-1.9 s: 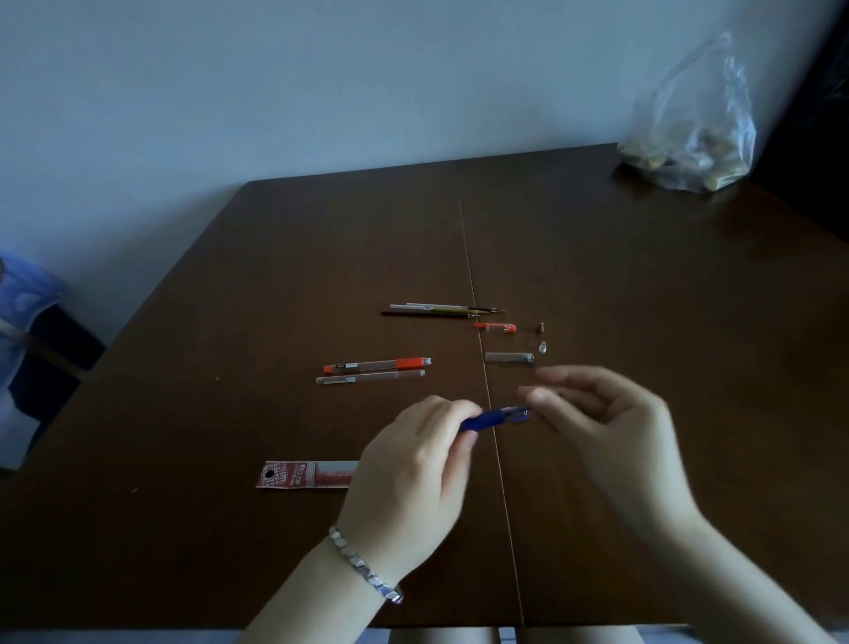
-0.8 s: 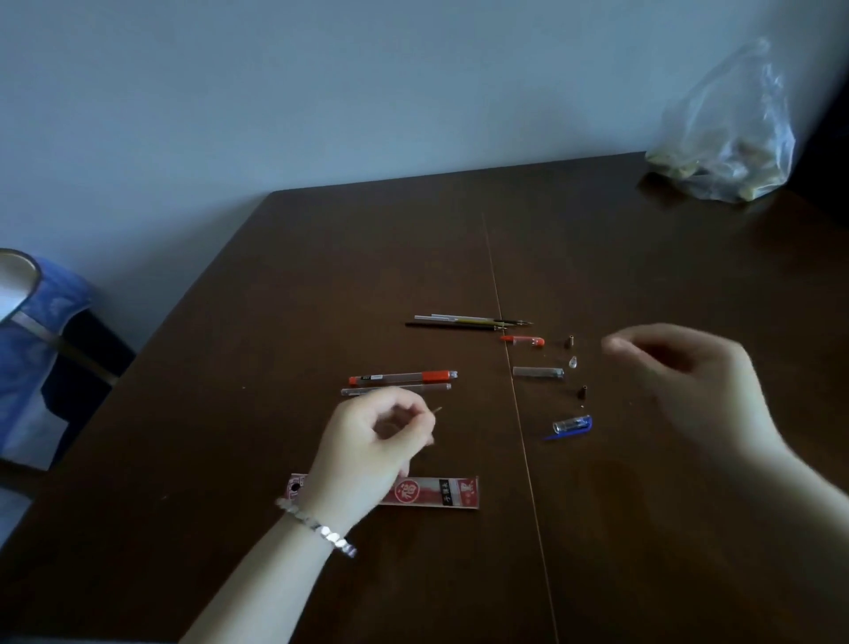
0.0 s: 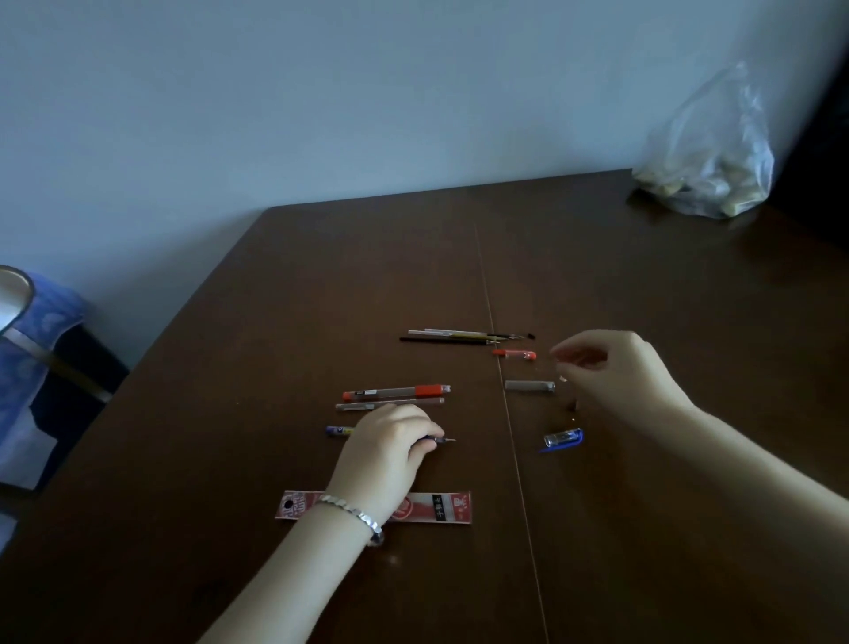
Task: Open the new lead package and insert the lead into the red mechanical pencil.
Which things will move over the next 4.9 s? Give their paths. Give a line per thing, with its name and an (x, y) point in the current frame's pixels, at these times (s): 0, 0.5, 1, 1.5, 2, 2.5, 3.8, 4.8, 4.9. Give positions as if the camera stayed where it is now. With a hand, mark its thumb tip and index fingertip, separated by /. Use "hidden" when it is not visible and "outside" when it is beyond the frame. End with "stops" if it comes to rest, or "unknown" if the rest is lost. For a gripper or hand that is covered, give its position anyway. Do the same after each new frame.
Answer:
gray translucent pen: (389, 404) (389, 404) (389, 404) (389, 404) (389, 404) (389, 404) (389, 404) (457, 406) (459, 406)
red refill package: (395, 507) (369, 511) (411, 511) (409, 482) (425, 482) (429, 489) (435, 498) stops
red ink refill: hidden hidden hidden hidden hidden hidden (593, 418) (573, 425) (574, 425)
left hand: (436, 435)/(448, 426) (452, 515)/(447, 481) (492, 497)/(488, 484) (487, 489)/(490, 483) (519, 481)/(505, 447) (514, 479)/(506, 450) (419, 411)/(423, 392) (468, 412)/(465, 401) (476, 414)/(467, 400)
right hand: (558, 366)/(546, 356) (480, 493)/(468, 461) (496, 490)/(476, 466) (513, 476)/(507, 462) (522, 451)/(521, 443) (515, 456)/(513, 455) (585, 420)/(568, 407) (578, 438)/(552, 414) (583, 442)/(550, 418)

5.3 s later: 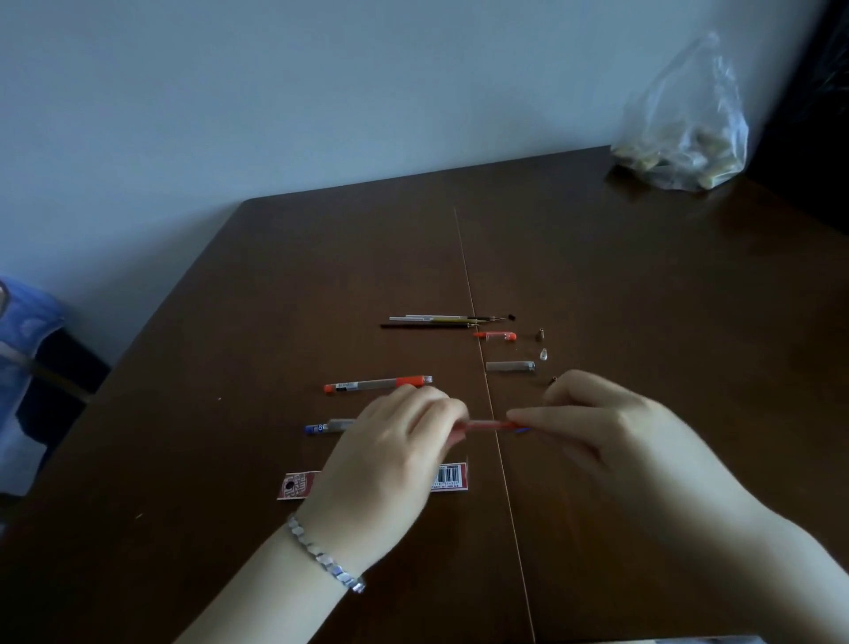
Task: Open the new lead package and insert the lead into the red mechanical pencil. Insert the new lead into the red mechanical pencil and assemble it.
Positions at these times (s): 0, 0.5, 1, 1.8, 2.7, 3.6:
red pen: (378, 384) (378, 384) (378, 384) (378, 384) (389, 360) (412, 420)
gray translucent pen: (444, 428) (460, 433) (432, 456) (343, 414) (356, 411) (356, 411)
red refill package: (374, 481) (374, 481) (374, 481) (374, 481) (374, 481) (425, 439)
red ink refill: (484, 425) (466, 431) hidden hidden hidden hidden
tiny black refill tip protector: hidden (516, 418) (495, 446) (525, 315) stops
left hand: (458, 430)/(462, 416) (487, 434)/(491, 411) (492, 451)/(498, 456) (396, 392)/(414, 368) (395, 356)/(393, 345) (471, 437)/(446, 427)
right hand: (544, 439)/(505, 417) (517, 414)/(523, 400) (492, 441)/(495, 461) (546, 301)/(531, 295) (511, 435)/(496, 426) (519, 407)/(509, 400)

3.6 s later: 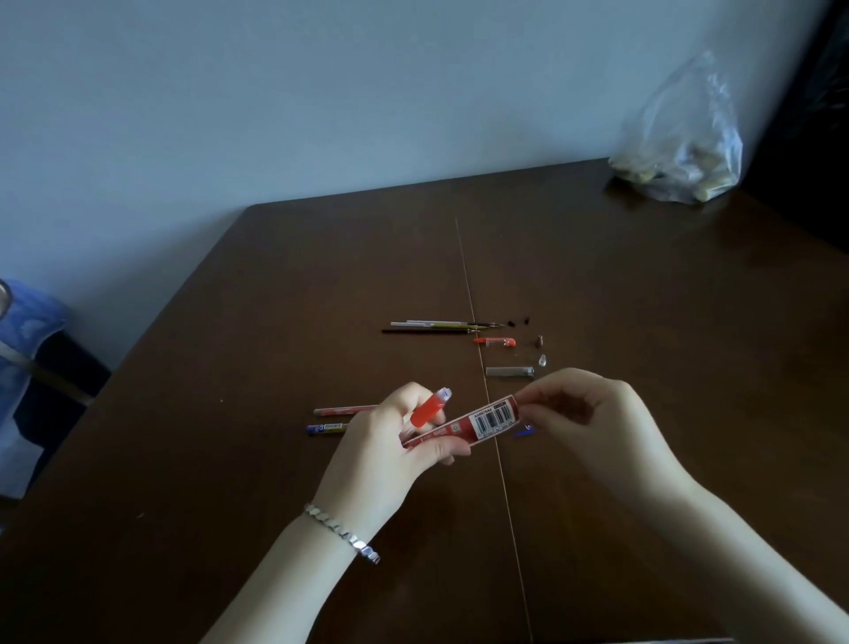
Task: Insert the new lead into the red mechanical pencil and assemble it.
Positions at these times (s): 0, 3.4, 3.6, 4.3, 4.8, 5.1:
red pen: (417, 418) (452, 437) (472, 446) (470, 443) (427, 410) (421, 401)
red refill package: (427, 440) (370, 472) stops
red ink refill: hidden (513, 394) (531, 406) (505, 422) hidden hidden
left hand: (472, 440)/(447, 429) (492, 429)/(490, 398) (513, 435)/(510, 406) (510, 443)/(513, 401) (460, 402)/(464, 378) (453, 393)/(458, 377)
right hand: (518, 410)/(509, 403) (559, 393)/(571, 371) (552, 394)/(523, 397) (517, 409)/(488, 399) (554, 329)/(549, 315) (537, 338)/(530, 333)

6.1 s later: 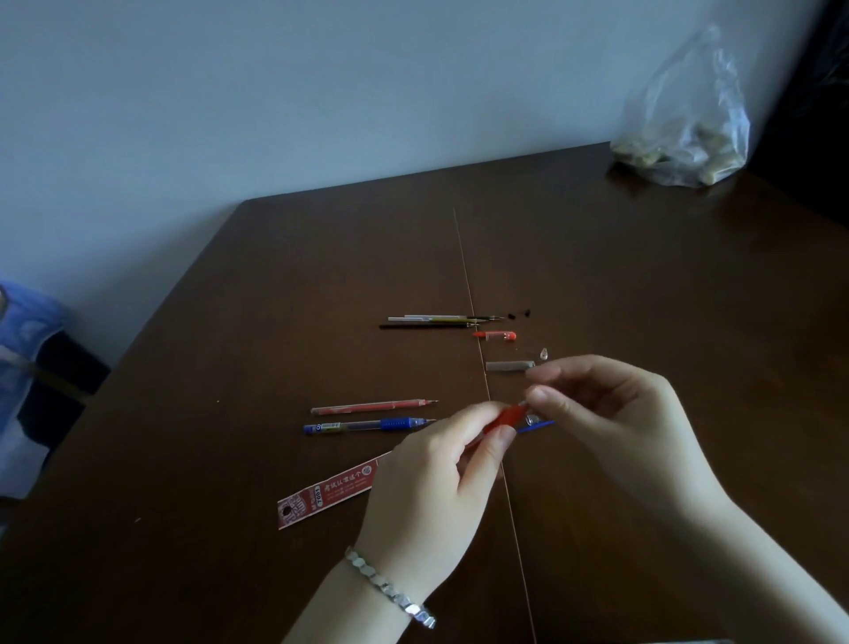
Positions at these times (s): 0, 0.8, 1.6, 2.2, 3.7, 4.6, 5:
red pen: (480, 440) (490, 440) (483, 435) (497, 428) (386, 379) (387, 435) (416, 466)
red pen cap: (496, 335) (496, 335) (496, 335) (496, 335) (496, 335) (512, 387) (504, 432)
metal pen tip cone: (529, 402) (547, 401) (541, 396) (545, 384) (448, 338) (459, 397) (486, 436)
left hand: (522, 431)/(529, 395) (542, 428)/(535, 397) (520, 427)/(529, 398) (517, 418)/(538, 407) (447, 361)/(448, 343) (449, 429)/(455, 420) (482, 462)/(487, 427)
right hand: (533, 398)/(525, 383) (531, 400)/(519, 369) (532, 401)/(526, 372) (543, 397)/(503, 395) (459, 334)/(448, 347) (514, 381)/(500, 373) (493, 428)/(477, 421)

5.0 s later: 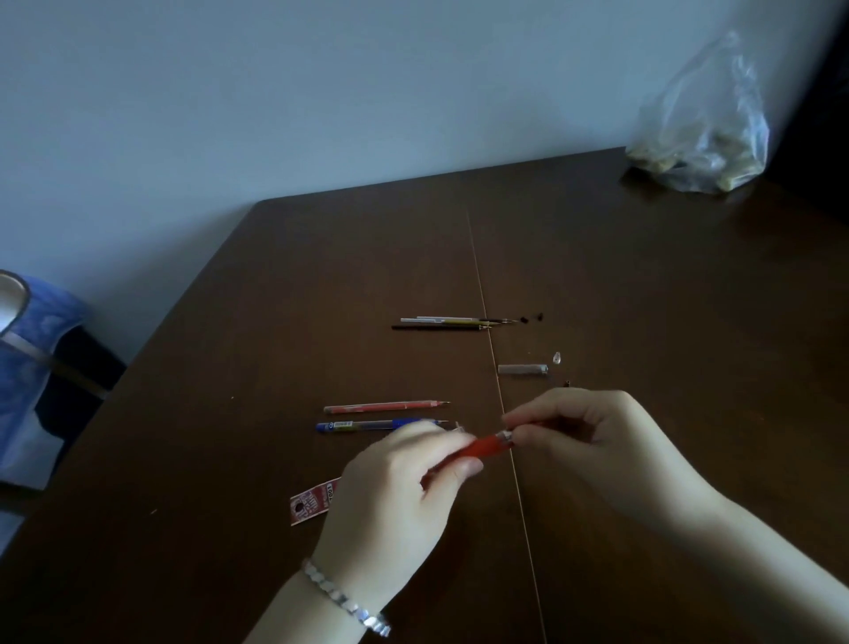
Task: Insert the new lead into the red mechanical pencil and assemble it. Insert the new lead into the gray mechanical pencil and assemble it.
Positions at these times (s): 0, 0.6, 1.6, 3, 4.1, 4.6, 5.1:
red pen: (448, 462) (390, 372) stops
gray translucent pen: (385, 406) (385, 406) (416, 383) (508, 446) (521, 454) (471, 423) (390, 429)
red pen cap: (520, 434) (437, 361) (428, 361) stops
clear pen tip cone: (556, 359) (556, 359) (593, 344) (549, 403) (562, 411) (516, 382) (428, 388)
left hand: (498, 464)/(502, 429) (434, 343)/(434, 343) (415, 375)/(417, 367) (518, 445)/(530, 440) (529, 444)/(537, 441) (488, 419)/(487, 397) (394, 433)/(410, 417)
right hand: (508, 431)/(492, 423) (552, 409)/(545, 388) (591, 345)/(585, 339) (562, 411)/(518, 408) (569, 429)/(529, 430) (498, 395)/(492, 387) (521, 353)/(517, 347)

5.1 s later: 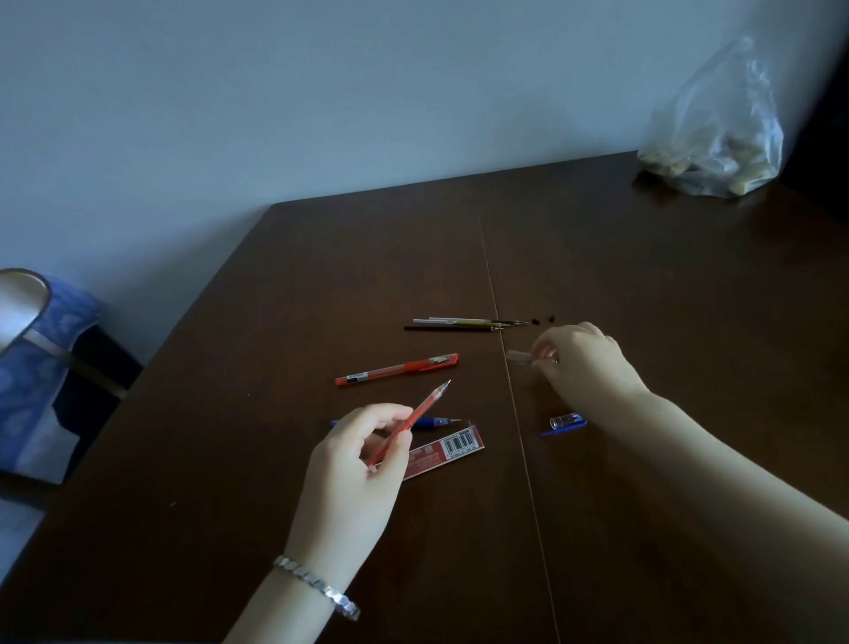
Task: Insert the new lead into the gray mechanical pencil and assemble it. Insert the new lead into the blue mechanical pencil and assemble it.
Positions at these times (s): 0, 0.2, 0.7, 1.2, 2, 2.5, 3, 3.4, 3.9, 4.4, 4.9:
blue pen: (427, 422) (427, 422) (427, 422) (427, 422) (427, 422) (409, 401) (506, 445) (510, 443) (508, 428) (521, 425) (526, 428)
gray translucent pen: (409, 424) (428, 425) (445, 443) (474, 414) (395, 397) stops
gray translucent pen cap: (528, 357) (514, 376) (512, 404) (521, 413) (437, 388) stops
clear pen tip cone: (444, 385) (467, 390) hidden hidden hidden hidden hidden hidden hidden hidden hidden
metal pen tip cone: hidden hidden hidden hidden (570, 385) (616, 395) (555, 369) (548, 395) (550, 382) (567, 380) (574, 382)
left hand: (409, 430)/(426, 414) (425, 434)/(439, 411) (451, 446)/(472, 423) (458, 408)/(477, 399) (400, 412)/(410, 389) (433, 393)/(429, 372) (518, 431)/(537, 430) (530, 429)/(545, 424) (536, 410)/(547, 403) (549, 411)/(556, 400) (553, 410)/(561, 402)
right hand: (533, 354)/(529, 348) (533, 370)/(510, 361) (535, 390)/(508, 379) (537, 420)/(509, 388) (571, 385)/(564, 371) (607, 403)/(604, 382) (563, 378)/(543, 353) (553, 399)/(534, 387) (558, 388)/(520, 392) (561, 375)/(530, 390) (564, 392)/(542, 397)

